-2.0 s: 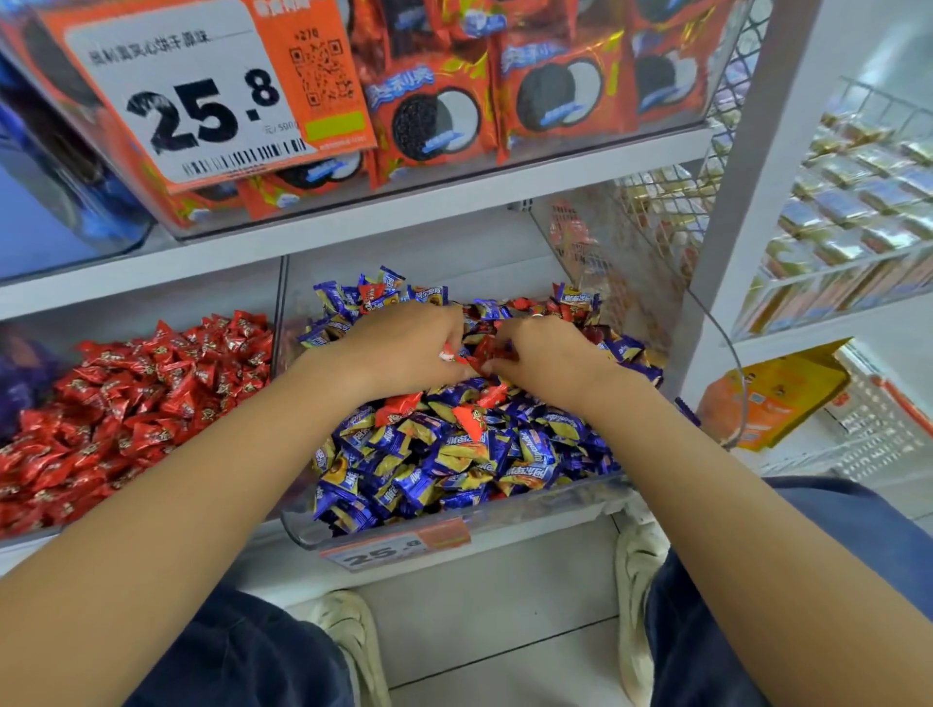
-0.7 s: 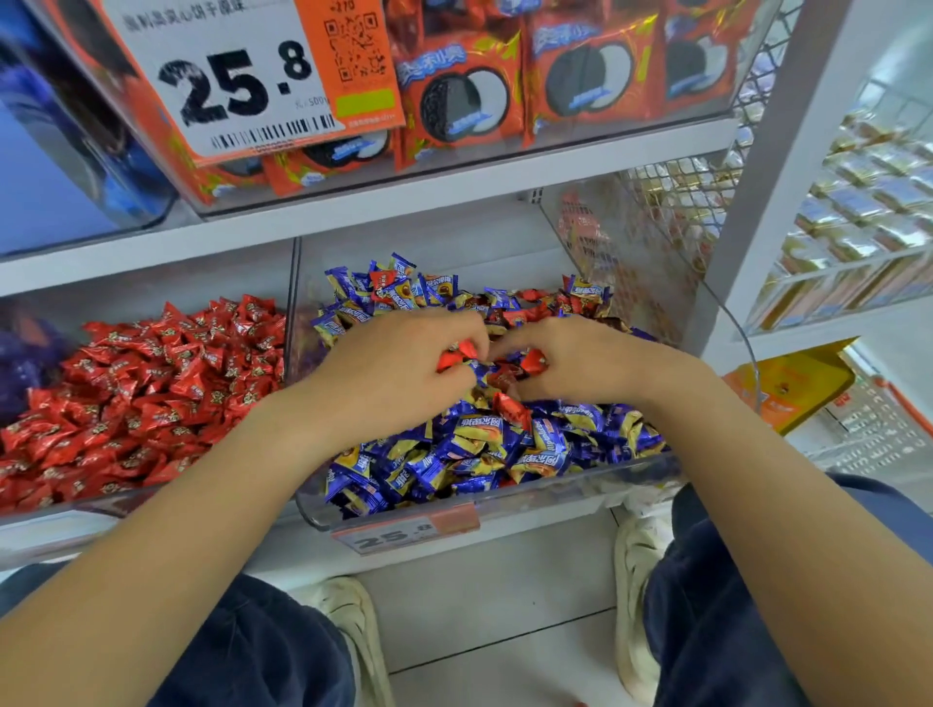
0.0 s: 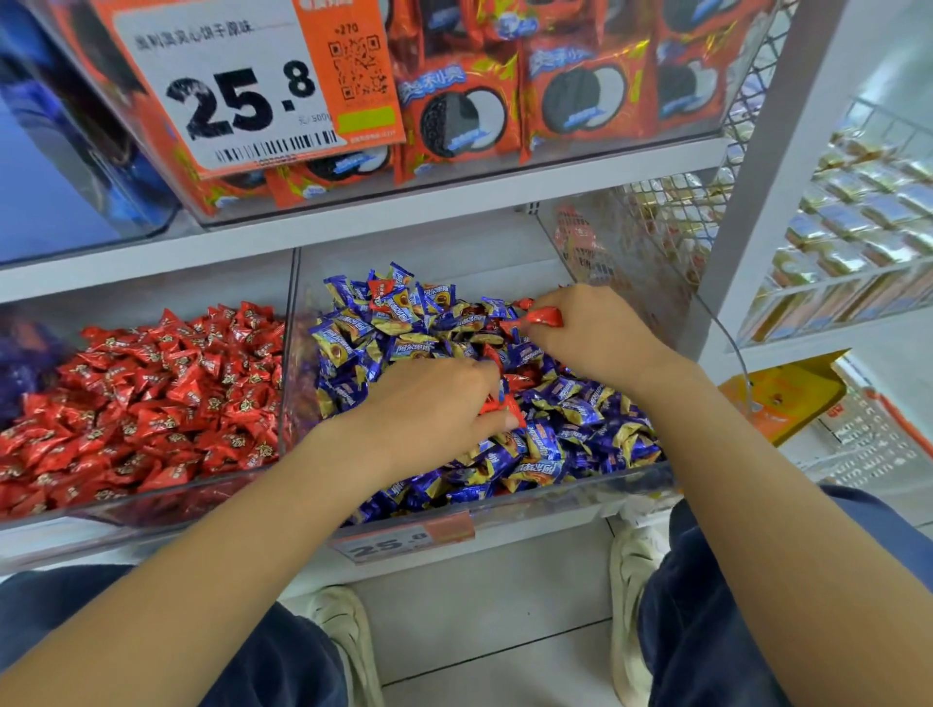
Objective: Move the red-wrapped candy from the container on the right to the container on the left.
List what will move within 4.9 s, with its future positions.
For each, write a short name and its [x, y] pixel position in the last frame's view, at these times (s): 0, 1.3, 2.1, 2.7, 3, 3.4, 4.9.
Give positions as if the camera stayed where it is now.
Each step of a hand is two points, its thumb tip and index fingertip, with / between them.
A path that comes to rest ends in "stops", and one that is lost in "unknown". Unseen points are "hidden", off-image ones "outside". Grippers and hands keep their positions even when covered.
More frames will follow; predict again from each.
bunch of red-wrapped candies: [497, 396] [68, 389] hidden hidden hidden hidden hidden
bunch of red-wrapped candies: [541, 316] [175, 356] hidden hidden hidden hidden hidden
left hand: [525, 410]/[492, 392] [113, 370]/[99, 369] [358, 301]/[378, 277] [504, 348]/[505, 341] [455, 330]/[443, 332] [427, 286]/[410, 335] [436, 264]/[431, 273]
right hand: [529, 322]/[539, 337] [135, 386]/[164, 346] [566, 323]/[560, 328] [569, 310]/[573, 296] [541, 289]/[555, 306] [532, 277]/[559, 312] [578, 311]/[574, 294]

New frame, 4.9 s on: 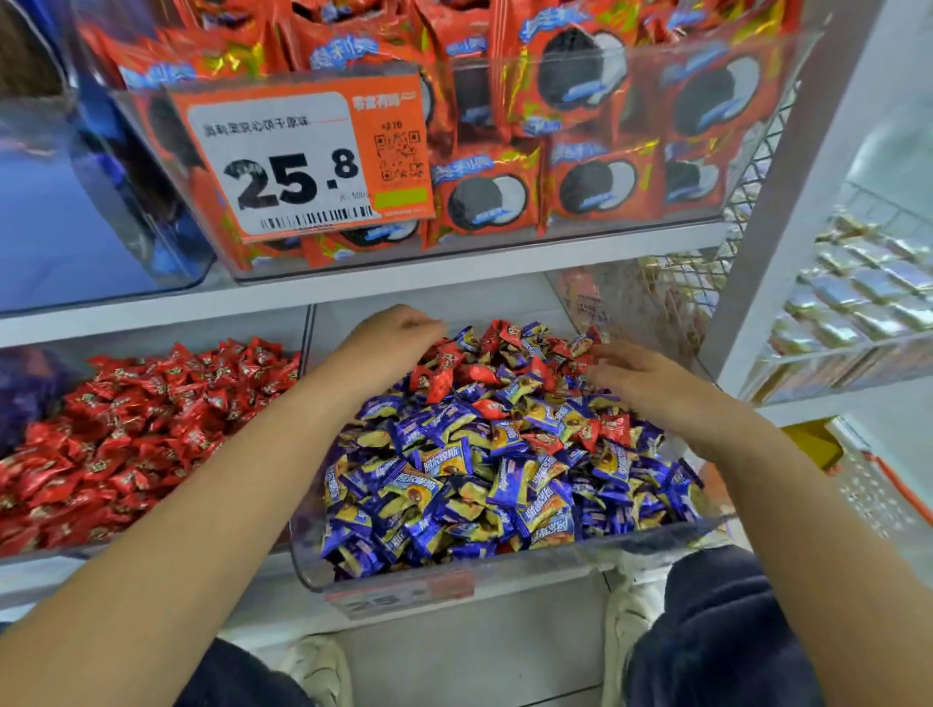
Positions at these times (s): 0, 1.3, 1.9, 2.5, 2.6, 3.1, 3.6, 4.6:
left hand: [448, 316]/[441, 323] [497, 417]/[486, 380] [427, 489]/[462, 377] [446, 362]/[457, 330] [492, 339]/[470, 309] [537, 339]/[543, 335] [466, 441]/[473, 397] [409, 392]/[432, 375]
right hand: [583, 368]/[578, 350] [485, 412]/[472, 362] [511, 490]/[498, 384] [579, 414]/[575, 361] [568, 393]/[585, 352] [536, 320]/[536, 324] [511, 375]/[492, 358] [562, 422]/[529, 392]

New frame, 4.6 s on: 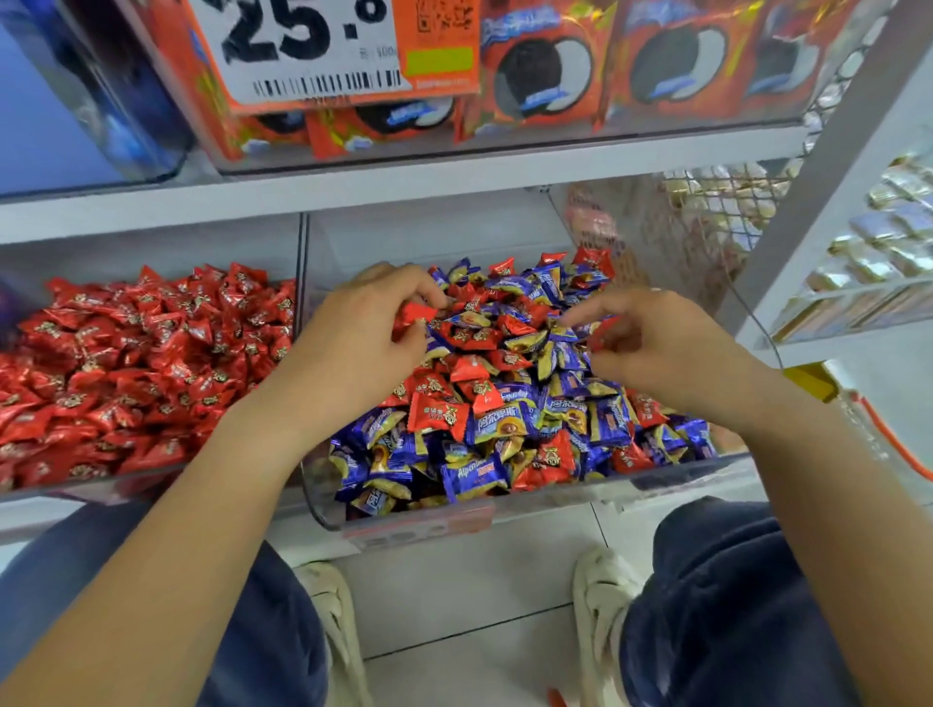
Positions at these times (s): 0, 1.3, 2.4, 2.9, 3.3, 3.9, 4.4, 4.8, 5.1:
bunch of red-wrapped candies: [414, 315] hidden [415, 369] [371, 362] [126, 339] hidden hidden hidden hidden
bunch of red-wrapped candies: [605, 334] [472, 363] [594, 316] [492, 318] [176, 321] hidden hidden hidden hidden
left hand: [424, 323]/[450, 304] [456, 395]/[446, 345] [445, 364]/[416, 375] [408, 379]/[408, 304] [167, 332]/[155, 306] [285, 307]/[306, 295] [463, 284]/[416, 249] [519, 354]/[518, 337] [491, 400]/[521, 368]
right hand: [589, 357]/[556, 325] [443, 374]/[461, 345] [557, 324]/[550, 329] [454, 318]/[449, 331] [126, 341]/[140, 315] [543, 332]/[527, 319] [503, 294]/[520, 261] [505, 365]/[478, 336] [586, 367]/[541, 336]

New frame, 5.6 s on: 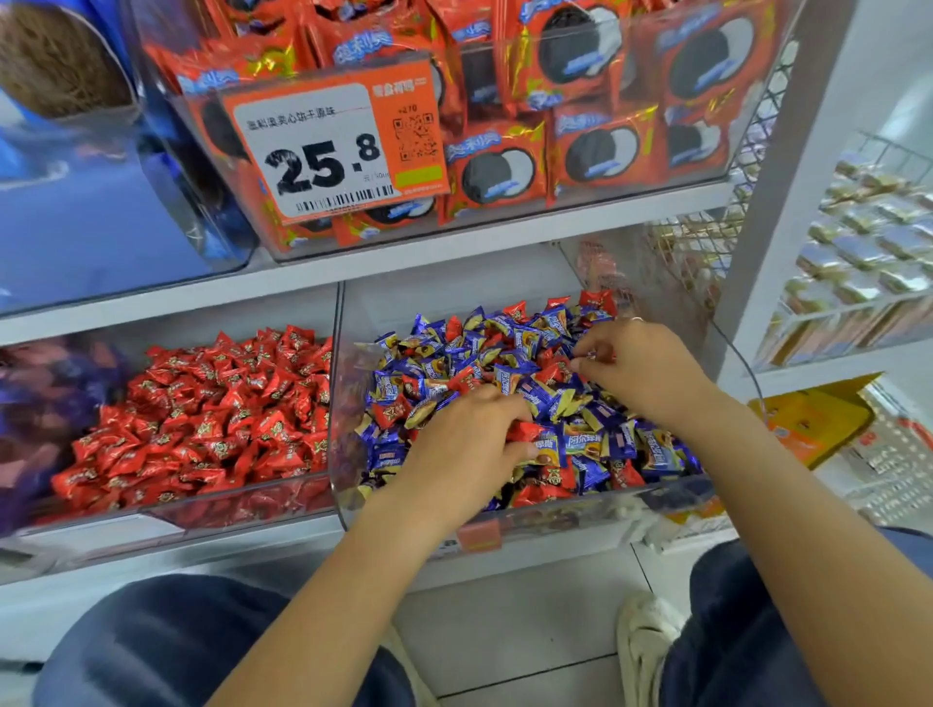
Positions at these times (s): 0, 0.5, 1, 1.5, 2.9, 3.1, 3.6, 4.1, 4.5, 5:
bunch of red-wrapped candies: [523, 431] [460, 384] [465, 383] [397, 366] [434, 417] [443, 430] [473, 354] [484, 374] [468, 351] [527, 477]
bunch of red-wrapped candies: hidden hidden [554, 342] [517, 396] [507, 370] [563, 351] [581, 334] [547, 353] [580, 350] [588, 348]
left hand: [543, 436]/[536, 408] [472, 384]/[469, 349] [480, 382]/[463, 361] [411, 369]/[430, 361] [441, 399]/[454, 399] [454, 430]/[457, 400] [492, 371]/[476, 368] [505, 388]/[497, 377] [495, 359]/[483, 359] [545, 489]/[571, 483]
right hand: [568, 355]/[573, 352] [567, 362]/[560, 344] [555, 337]/[562, 337] [490, 399]/[510, 399] [487, 381]/[490, 372] [546, 363]/[540, 358] [548, 344]/[555, 344] [520, 369]/[521, 365] [550, 358]/[573, 347] [564, 356]/[585, 344]

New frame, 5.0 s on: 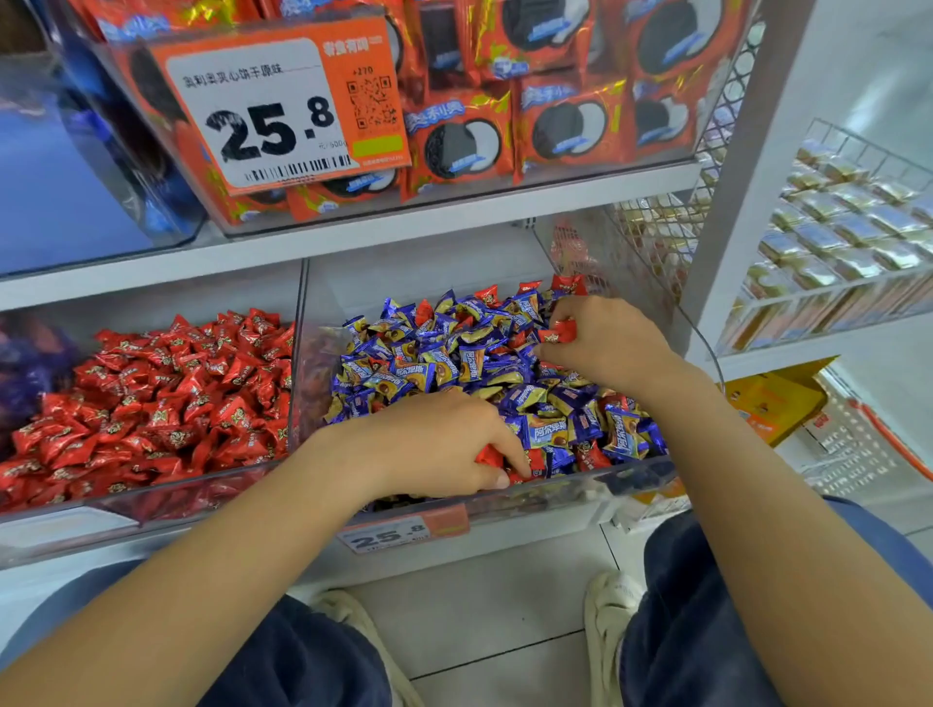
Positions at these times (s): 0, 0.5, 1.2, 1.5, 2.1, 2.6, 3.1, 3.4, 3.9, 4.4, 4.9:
bunch of red-wrapped candies: [496, 461] [266, 369] hidden hidden hidden hidden hidden hidden hidden hidden hidden
bunch of red-wrapped candies: [558, 332] [414, 357] hidden hidden hidden hidden hidden hidden hidden hidden hidden
bunch of red-wrapped candies: hidden hidden hidden hidden [479, 382] [419, 312] [399, 378] [388, 418] [395, 389] hidden hidden
bunch of red-wrapped candies: hidden hidden hidden hidden [593, 336] [579, 297] [488, 335] [570, 317] [589, 395] [572, 396] [527, 390]
left hand: [512, 473]/[539, 466] [280, 347]/[287, 351] [214, 349]/[243, 346] [496, 433]/[528, 436] [493, 390]/[489, 376] [417, 324]/[407, 296] [385, 409]/[374, 409] [394, 426]/[381, 418] [396, 384]/[424, 368] [503, 459]/[541, 457] [394, 376]/[444, 354]
right hand: [535, 340]/[556, 328] [373, 365]/[391, 360] [492, 364]/[485, 378] [581, 408]/[616, 431] [577, 356]/[577, 335] [568, 307]/[588, 324] [467, 350]/[515, 357] [547, 337]/[546, 353] [572, 411]/[610, 414] [547, 408]/[534, 418] [532, 393]/[505, 381]

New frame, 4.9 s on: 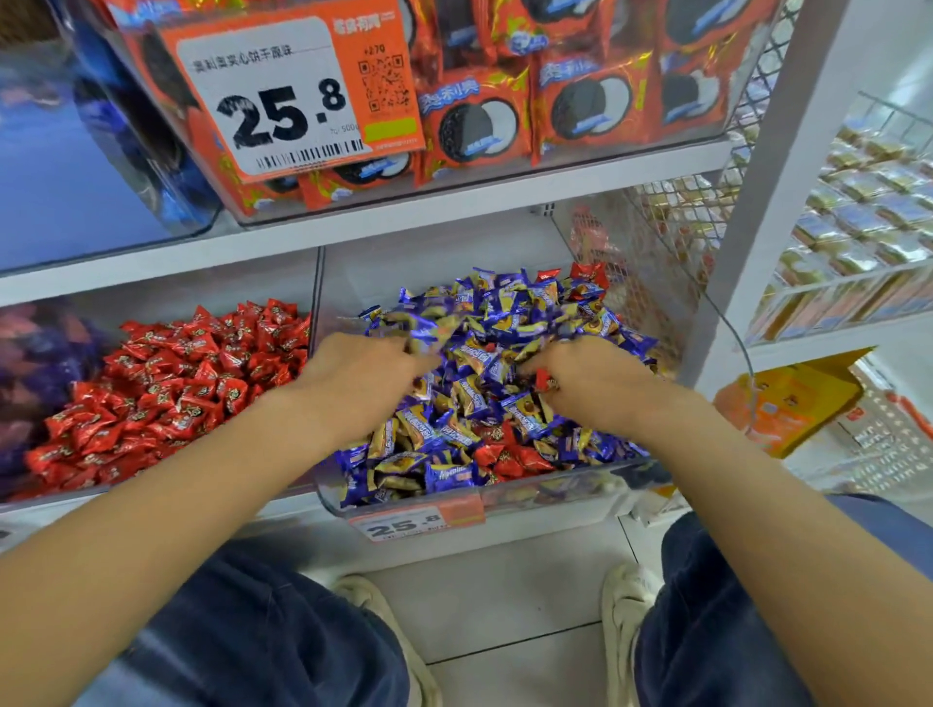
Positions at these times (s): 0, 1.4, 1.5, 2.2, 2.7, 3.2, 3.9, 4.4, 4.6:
bunch of red-wrapped candies: hidden [464, 353] [463, 355] [515, 374] [246, 368] hidden hidden hidden hidden
bunch of red-wrapped candies: [544, 380] [555, 341] [561, 340] [557, 345] [437, 333] hidden hidden hidden hidden
left hand: [409, 365]/[459, 344] [478, 377]/[475, 344] [469, 378]/[466, 328] [530, 383]/[521, 364] [282, 367]/[268, 346] [108, 305]/[154, 315] [527, 461]/[545, 469] [487, 472]/[522, 455] [514, 429]/[540, 431]
right hand: [550, 383]/[522, 371] [538, 346]/[536, 311] [543, 340]/[546, 309] [543, 347]/[543, 339] [399, 322]/[414, 351] [254, 340]/[260, 318] [648, 324]/[641, 311] [654, 338]/[665, 310] [654, 338]/[670, 311]

